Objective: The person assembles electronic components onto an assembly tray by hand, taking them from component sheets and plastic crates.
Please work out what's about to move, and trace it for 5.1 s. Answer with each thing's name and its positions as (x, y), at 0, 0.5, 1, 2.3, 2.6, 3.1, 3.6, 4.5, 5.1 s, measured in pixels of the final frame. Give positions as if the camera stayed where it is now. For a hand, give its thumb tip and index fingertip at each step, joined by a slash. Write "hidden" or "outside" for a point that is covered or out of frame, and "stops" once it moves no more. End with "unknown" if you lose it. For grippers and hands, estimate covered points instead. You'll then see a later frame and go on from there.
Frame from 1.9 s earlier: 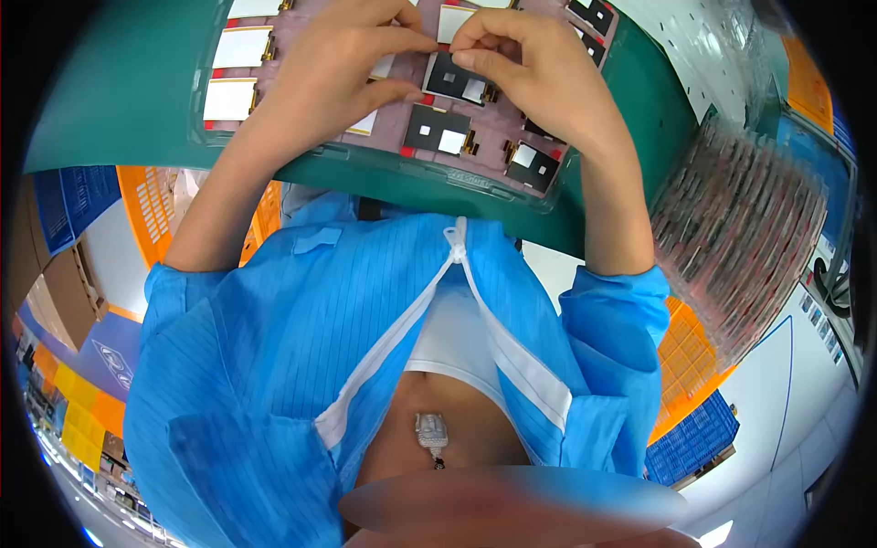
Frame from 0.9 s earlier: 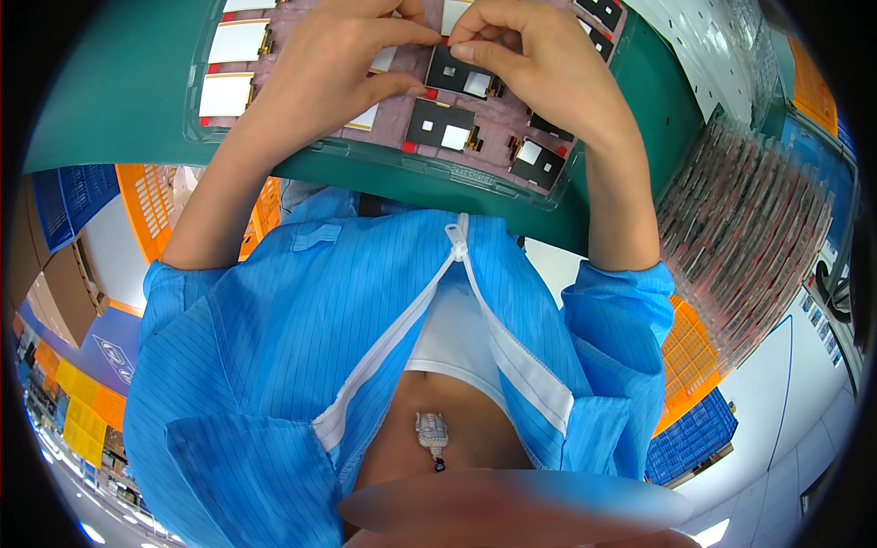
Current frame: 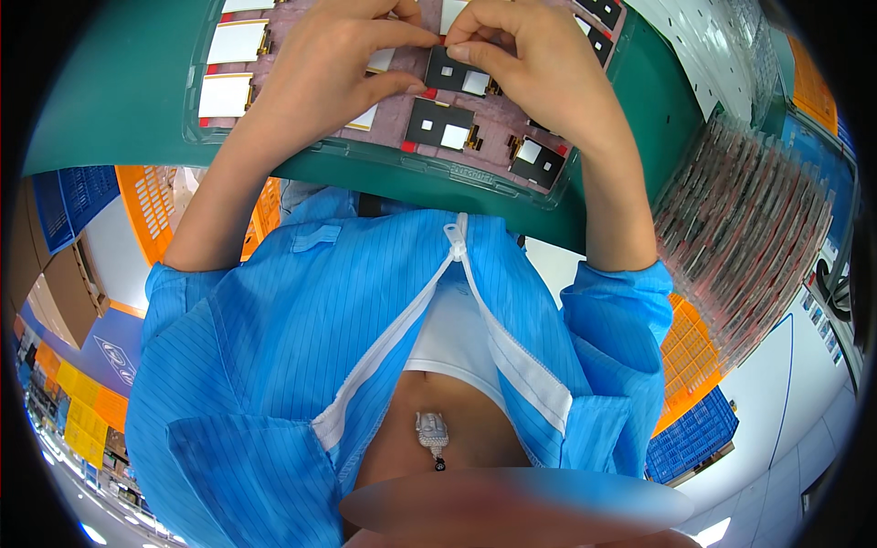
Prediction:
left hand: (429, 97)/(442, 45) (429, 88)/(443, 49) (413, 79)/(440, 44) (415, 80)/(442, 41) (420, 83)/(436, 48) (416, 74)/(447, 35) outside outside outside
right hand: (457, 52)/(463, 45) (459, 59)/(460, 52) (467, 45)/(484, 34) (495, 78)/(495, 70) (489, 100)/(491, 95) (492, 99)/(495, 96) outside outside outside

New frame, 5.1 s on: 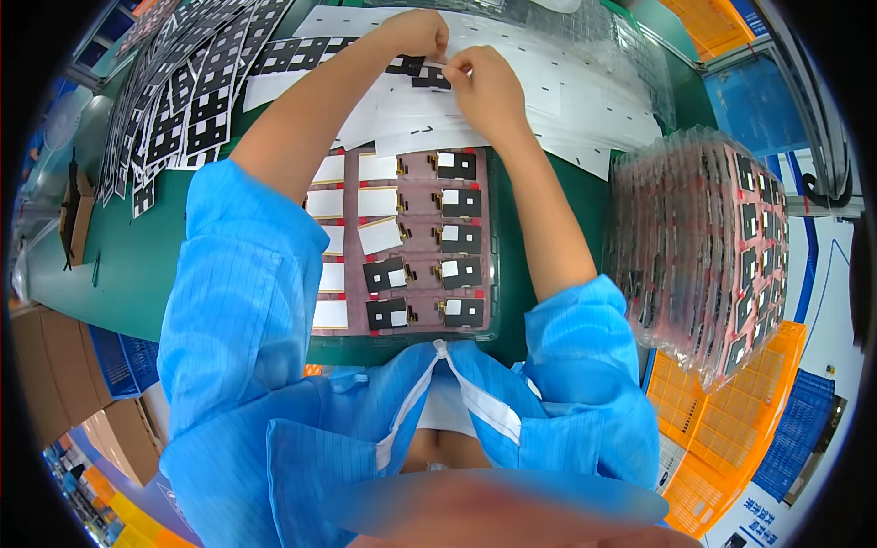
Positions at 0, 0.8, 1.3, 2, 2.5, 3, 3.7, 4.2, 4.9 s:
black die-cut adhesive film: (432, 77) (420, 221) (403, 208) (387, 231) stops
left hand: (432, 52)/(432, 50) (350, 247)/(349, 220) (364, 243)/(363, 218) (359, 247)/(359, 213) (359, 249)/(360, 215) (359, 249)/(360, 215) (362, 254)/(361, 222) (369, 263)/(361, 232) (369, 266)/(361, 231)
right hand: (448, 73)/(453, 69) (439, 216)/(413, 175) (425, 197)/(427, 184) (382, 220)/(389, 216) stops

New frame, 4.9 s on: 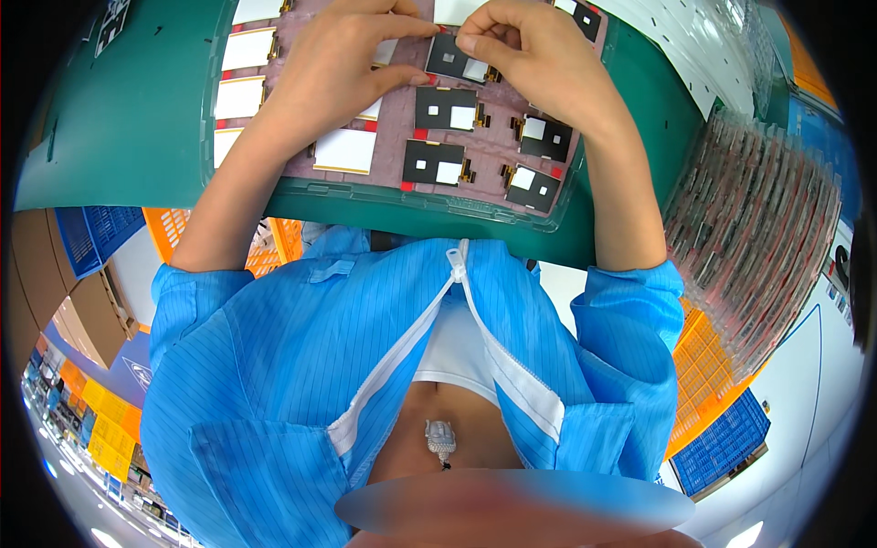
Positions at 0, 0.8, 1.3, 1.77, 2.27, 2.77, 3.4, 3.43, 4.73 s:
black die-cut adhesive film: hidden hidden hidden hidden hidden hidden outside outside (530, 18)
right hand: (463, 41)/(471, 43) (463, 43)/(470, 45) (462, 40)/(469, 39) (465, 43)/(471, 40) (462, 49)/(477, 28) (466, 49)/(494, 46) outside outside (551, 24)/outside

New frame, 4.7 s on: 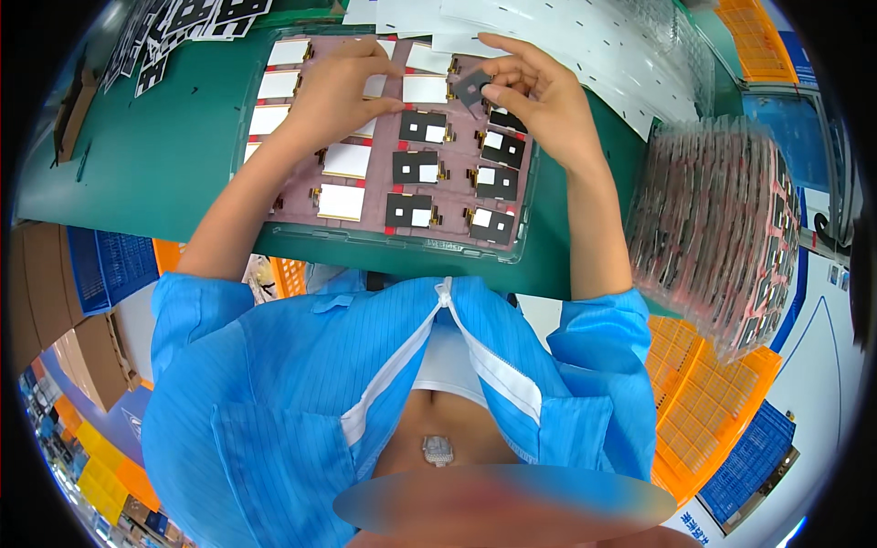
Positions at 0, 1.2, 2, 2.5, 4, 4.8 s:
black die-cut adhesive film: (473, 88) (424, 89) (429, 92) (425, 90) (421, 93) (430, 89)
left hand: (392, 100)/(394, 75) (398, 103)/(405, 73) (399, 111)/(405, 77) (404, 108)/(408, 73) (405, 104)/(409, 79) (417, 28)/(420, 25)
right hand: (489, 90)/(476, 52) (424, 77)/(429, 75) (428, 81)/(432, 79) (428, 79)/(433, 75) (435, 91)/(447, 79) outside

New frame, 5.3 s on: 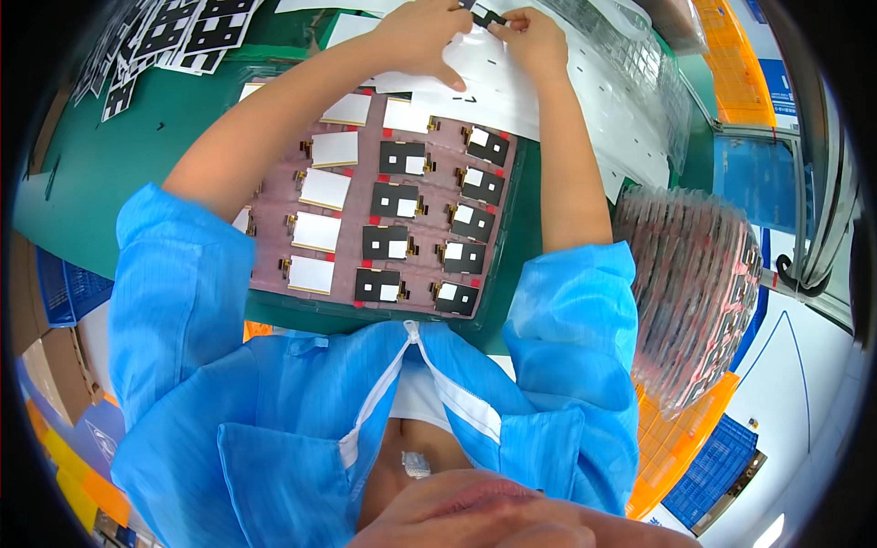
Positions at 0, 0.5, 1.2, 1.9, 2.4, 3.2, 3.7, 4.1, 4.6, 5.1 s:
black die-cut adhesive film: (486, 16) (486, 15) (471, 18) (463, 16) (468, 18) (460, 19) (468, 18) (467, 20) (461, 17) (458, 20)
left hand: (450, 81)/(457, 33) (462, 14)/(459, 7) (471, 2)/(477, 6) (464, 6)/(464, 8) (480, 15)/(453, 7) (456, 10)/(458, 15) outside (454, 9)/(463, 13) (456, 5)/(461, 5) (449, 18)/(439, 18)
right hand: (490, 28)/(505, 21) (490, 26)/(501, 19) (483, 25)/(495, 23) (477, 25)/(486, 17) (477, 25)/(486, 19) (473, 26)/(482, 21) (471, 24)/(477, 21) stops

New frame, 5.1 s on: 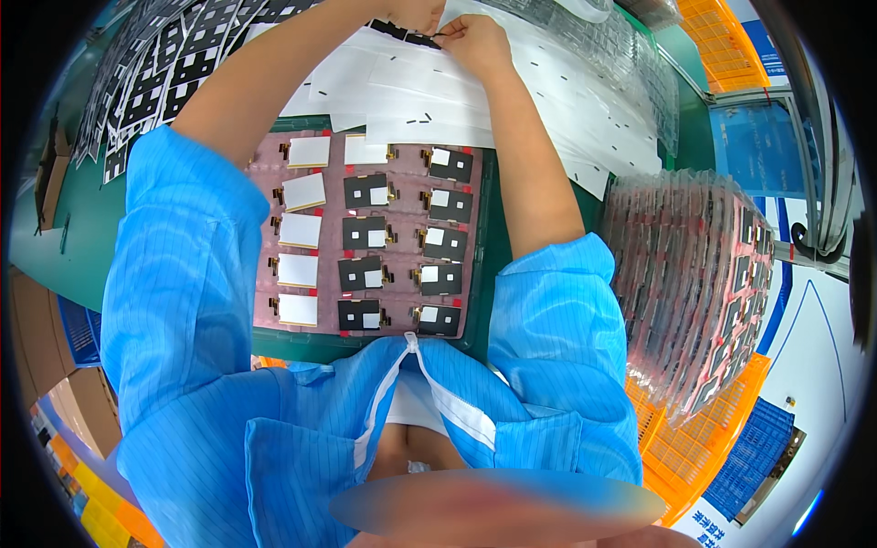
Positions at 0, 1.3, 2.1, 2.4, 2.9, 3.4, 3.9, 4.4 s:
black die-cut adhesive film: (423, 38) (433, 36) (469, 96) (456, 127) (420, 99) (394, 73) (400, 49) hidden
pile of white backing sheets: (459, 99) (459, 99) (459, 99) (459, 99) (459, 99) (493, 104) (507, 92) (513, 73)
left hand: (416, 38)/(407, 39) (453, 20)/(441, 17) (432, 30)/(424, 11) (383, 37)/(356, 34) (346, 114)/(349, 106) (360, 113)/(364, 97) (368, 85)/(380, 67) (356, 87)/(365, 75)
right hand: (434, 42)/(440, 37) (451, 44)/(461, 40) (489, 99)/(507, 71) (473, 130)/(475, 122) (433, 109)/(429, 105) (410, 75)/(409, 72) (415, 45)/(415, 44) (424, 18)/(427, 16)

